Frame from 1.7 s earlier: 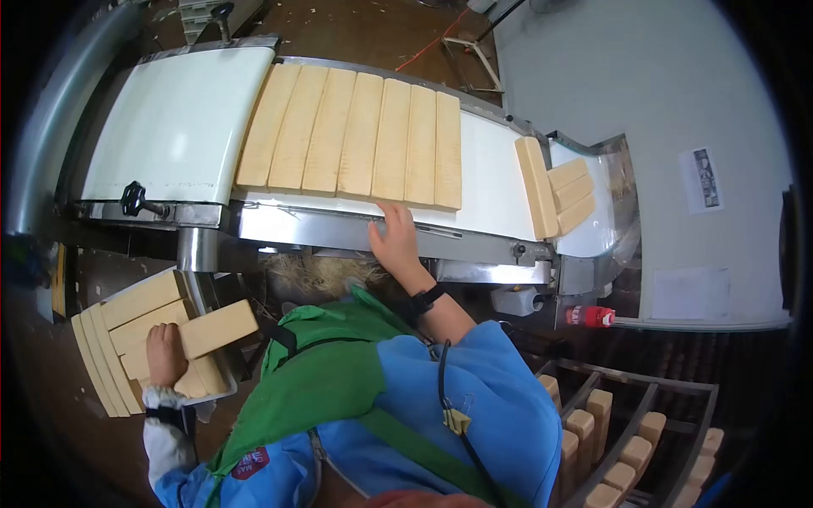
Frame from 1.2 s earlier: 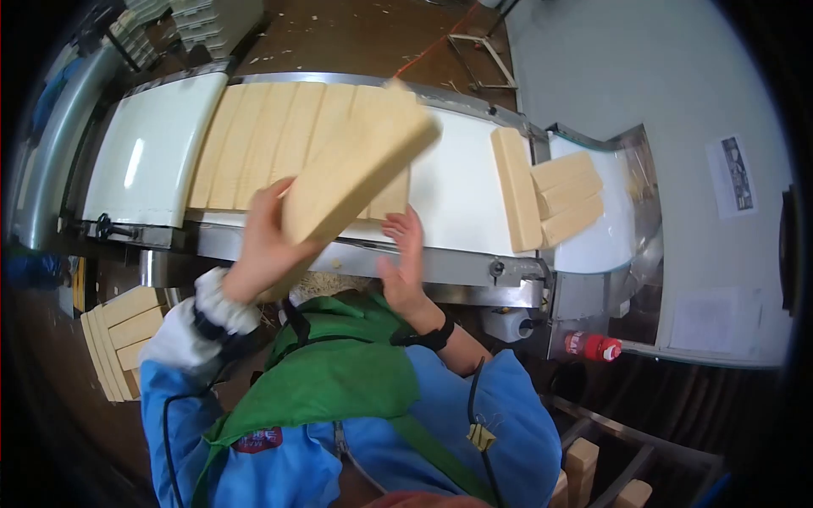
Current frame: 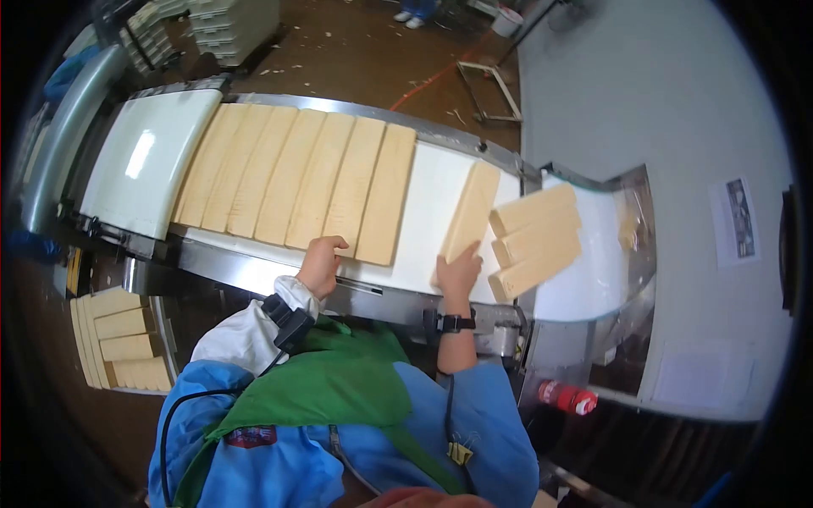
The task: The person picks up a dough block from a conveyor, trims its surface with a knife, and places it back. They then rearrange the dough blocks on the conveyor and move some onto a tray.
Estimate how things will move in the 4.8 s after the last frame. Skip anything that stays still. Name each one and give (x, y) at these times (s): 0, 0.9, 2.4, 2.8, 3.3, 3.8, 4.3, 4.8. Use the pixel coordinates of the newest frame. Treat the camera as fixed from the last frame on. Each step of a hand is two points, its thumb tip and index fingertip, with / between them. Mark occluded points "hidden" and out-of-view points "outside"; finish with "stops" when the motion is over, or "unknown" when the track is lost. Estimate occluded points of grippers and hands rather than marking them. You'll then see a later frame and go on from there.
long pale dough block: (469, 218) (387, 198) stops
long pale dough block: (533, 208) (485, 218) (445, 216) (420, 203) (421, 200) (401, 200) stops
long pale dough block: (537, 237) (537, 237) (537, 237) (537, 237) (537, 237) (519, 227) (478, 222) (474, 220)
left hand: (344, 244)/(340, 240) (346, 258)/(343, 262) (270, 327)/(273, 331) (290, 315)/(281, 318) (269, 326)/(271, 329) (253, 327)/(252, 325) (258, 326)/(256, 325) (265, 329)/(266, 330)
right hand: (437, 252)/(470, 243) (459, 228)/(491, 212) (471, 243)/(488, 234) (443, 251)/(467, 242) (434, 240)/(438, 230) (499, 216)/(527, 226) (448, 255)/(479, 231) (473, 246)/(472, 244)

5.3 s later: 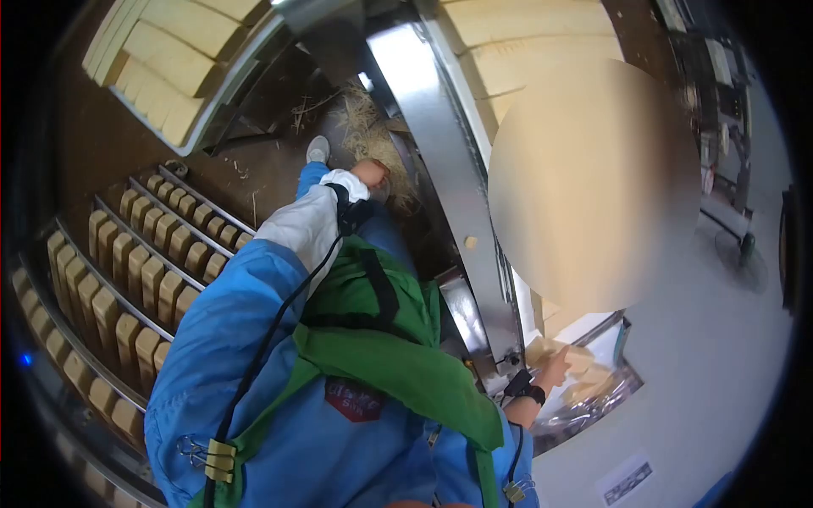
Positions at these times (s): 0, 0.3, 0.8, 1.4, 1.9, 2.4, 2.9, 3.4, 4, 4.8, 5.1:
long pale dough block: (568, 359) (574, 349) (556, 326) (574, 314) (589, 303) (583, 271) stops
long pale dough block: hidden hidden hidden hidden hidden (607, 377) (596, 380) (591, 373) (596, 320) (601, 332) (601, 332)
left hand: (389, 175)/(386, 179) (410, 167)/(405, 170) (406, 177)/(399, 177) (406, 180)/(398, 175) (336, 125)/(328, 108) (387, 138)/(391, 123) (432, 167)/(439, 155) (443, 179)/(448, 173) (419, 170)/(422, 162) (317, 127)/(319, 121) (307, 118)/(309, 111)
right hand: (564, 344)/(563, 359) (553, 336)/(555, 340) (579, 329)/(577, 330) (584, 312)/(586, 330) (572, 317)/(584, 330) (595, 337)/(605, 343) (562, 374)/(563, 377) (574, 380)/(571, 367) (573, 325)/(576, 319) (522, 212)/(572, 200) (502, 143)/(561, 130)

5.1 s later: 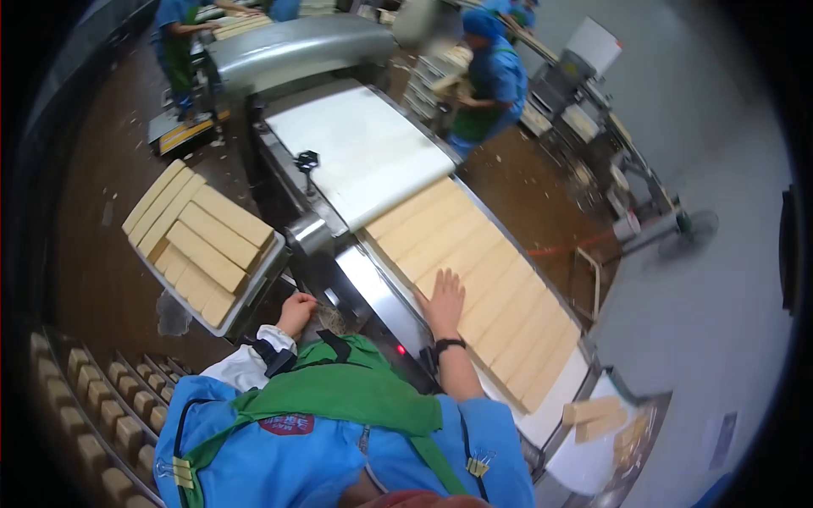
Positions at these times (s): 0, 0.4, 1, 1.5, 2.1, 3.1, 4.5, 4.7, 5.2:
long pale dough block: (592, 410) (592, 410) (592, 410) (592, 410) (592, 410) (592, 410) (542, 355) (541, 353) (530, 341)
long pale dough block: (601, 427) (601, 427) (601, 427) (601, 427) (601, 427) (601, 427) (601, 427) (601, 427) (575, 403)
left hand: (314, 304)/(314, 301) (300, 304)/(300, 303) (306, 309)/(307, 308) (355, 315)/(356, 313) (436, 337)/(439, 335) (414, 324)/(417, 320) (499, 359)/(498, 354) (497, 355)/(495, 351) (485, 338)/(478, 335)
right hand: (417, 291)/(444, 269) (413, 289)/(438, 268) (448, 311)/(474, 302) (469, 365)/(495, 360) (471, 453)/(491, 459) (522, 406)/(540, 406) (532, 378)/(533, 372) (528, 376)/(532, 375) (562, 430)/(581, 440)

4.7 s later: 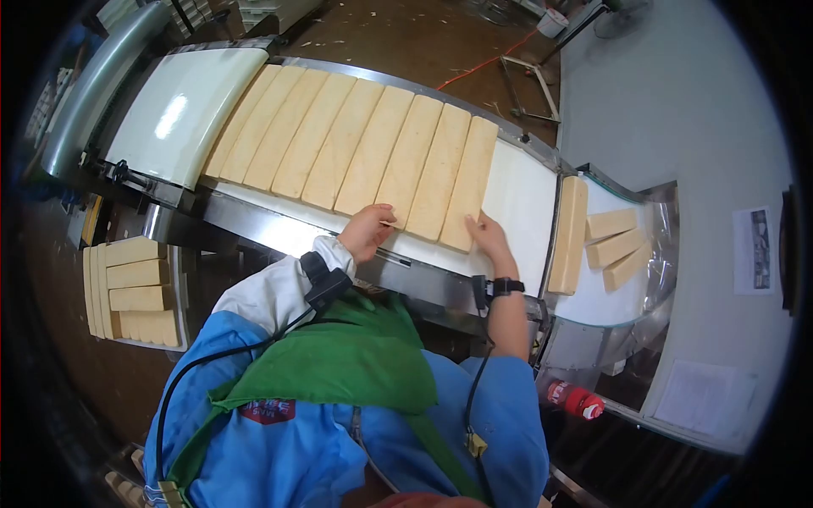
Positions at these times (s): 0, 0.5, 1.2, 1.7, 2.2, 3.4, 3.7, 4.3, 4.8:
long pale dough block: (469, 183) (438, 176) stops
long pale dough block: (568, 235) (566, 224) (485, 188) (397, 167) stops
left hand: (392, 215)/(393, 209) (359, 205)/(352, 205) (300, 215)/(303, 212) (217, 261)/(219, 257) (179, 288)/(181, 284) (207, 271)/(207, 265) (224, 267)/(225, 260) (221, 265)/(222, 261) (198, 281)/(199, 276)
right hand: (464, 218)/(474, 212) (551, 266)/(583, 271) (484, 227)/(482, 222) (315, 204)/(331, 168) (263, 198)/(266, 160) (306, 264)/(318, 232) (323, 277)/(338, 245) (319, 279)/(332, 244) (263, 263)/(254, 212)

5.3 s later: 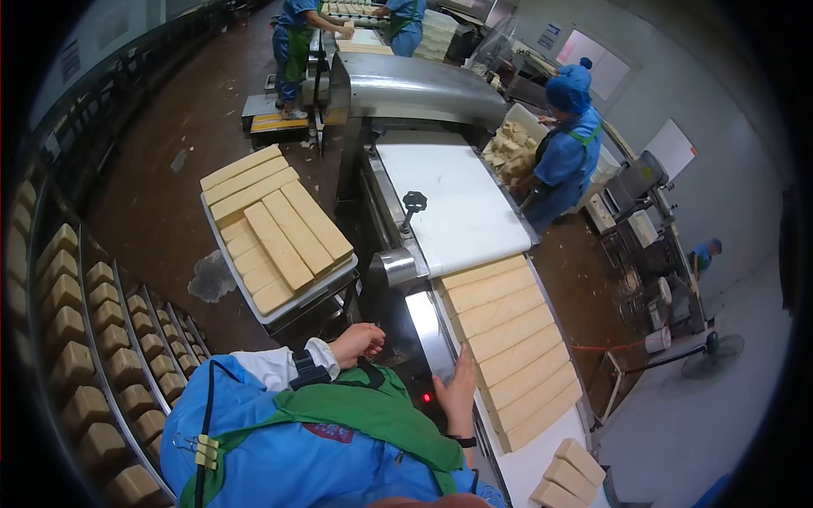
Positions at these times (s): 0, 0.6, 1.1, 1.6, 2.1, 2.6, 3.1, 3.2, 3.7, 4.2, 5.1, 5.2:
long pale dough block: (581, 461) (581, 461) (581, 461) (581, 461) (587, 460) (570, 466) (567, 460) (564, 455) (547, 425) (539, 402) (530, 386) (530, 386)
long pale dough block: (570, 480) (570, 480) (570, 480) (570, 480) (570, 480) (570, 480) (570, 480) (570, 480) (570, 480) (570, 480) (548, 442) (546, 438)
left hand: (380, 338)/(382, 337) (393, 346)/(394, 345) (407, 358)/(409, 355) (405, 369)/(407, 366) (450, 385)/(451, 383) (502, 398)/(499, 397) (504, 392)/(502, 391) (500, 392)/(498, 389) (507, 399)/(509, 385) (490, 394)/(500, 387) (489, 343)/(475, 315) (491, 347)/(478, 319)
right hand: (435, 379)/(466, 349) (454, 383)/(479, 364) (472, 406)/(494, 396) (543, 430)/(558, 430) (558, 435)/(567, 434) (550, 457)/(564, 461) (536, 450)/(559, 456) (532, 445)/(556, 443) (536, 450)/(534, 442) (524, 421)/(528, 425) (534, 461)/(538, 454) (539, 461)/(536, 453)

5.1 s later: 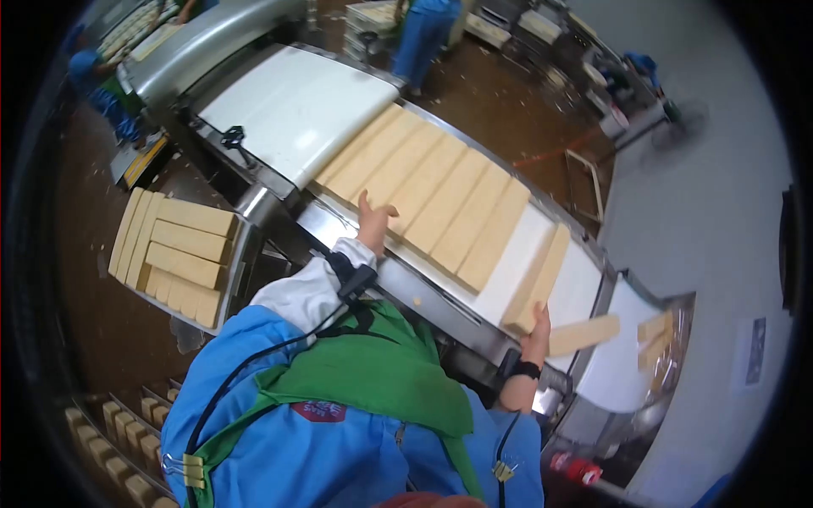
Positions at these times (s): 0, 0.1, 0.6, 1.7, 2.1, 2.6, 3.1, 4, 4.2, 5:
long pale dough block: (539, 277) (534, 274) (503, 239) stops
long pale dough block: (582, 335) (582, 335) (582, 335) (523, 254) (503, 245) stops
long pale dough block: (183, 265) (183, 265) (183, 265) (183, 265) (183, 265) (183, 265) (178, 264) (183, 274) (179, 275) (539, 267)
left hand: (394, 213)/(367, 194) (398, 216)/(373, 194) (387, 216)/(367, 197) (370, 248)/(372, 245) (320, 265)/(321, 261) (202, 300)/(202, 299) (209, 289)/(206, 260) (201, 286)/(203, 277) (187, 281)/(182, 261) (461, 269)/(442, 250)
right hand: (535, 306)/(537, 295) (540, 304)/(533, 296) (538, 292)/(567, 295) (512, 278)/(525, 276) (390, 237)/(401, 205) (360, 239)/(367, 213) (293, 271)/(291, 251) (293, 277)/(292, 259) (297, 281)/(300, 260) (541, 283)/(542, 271)

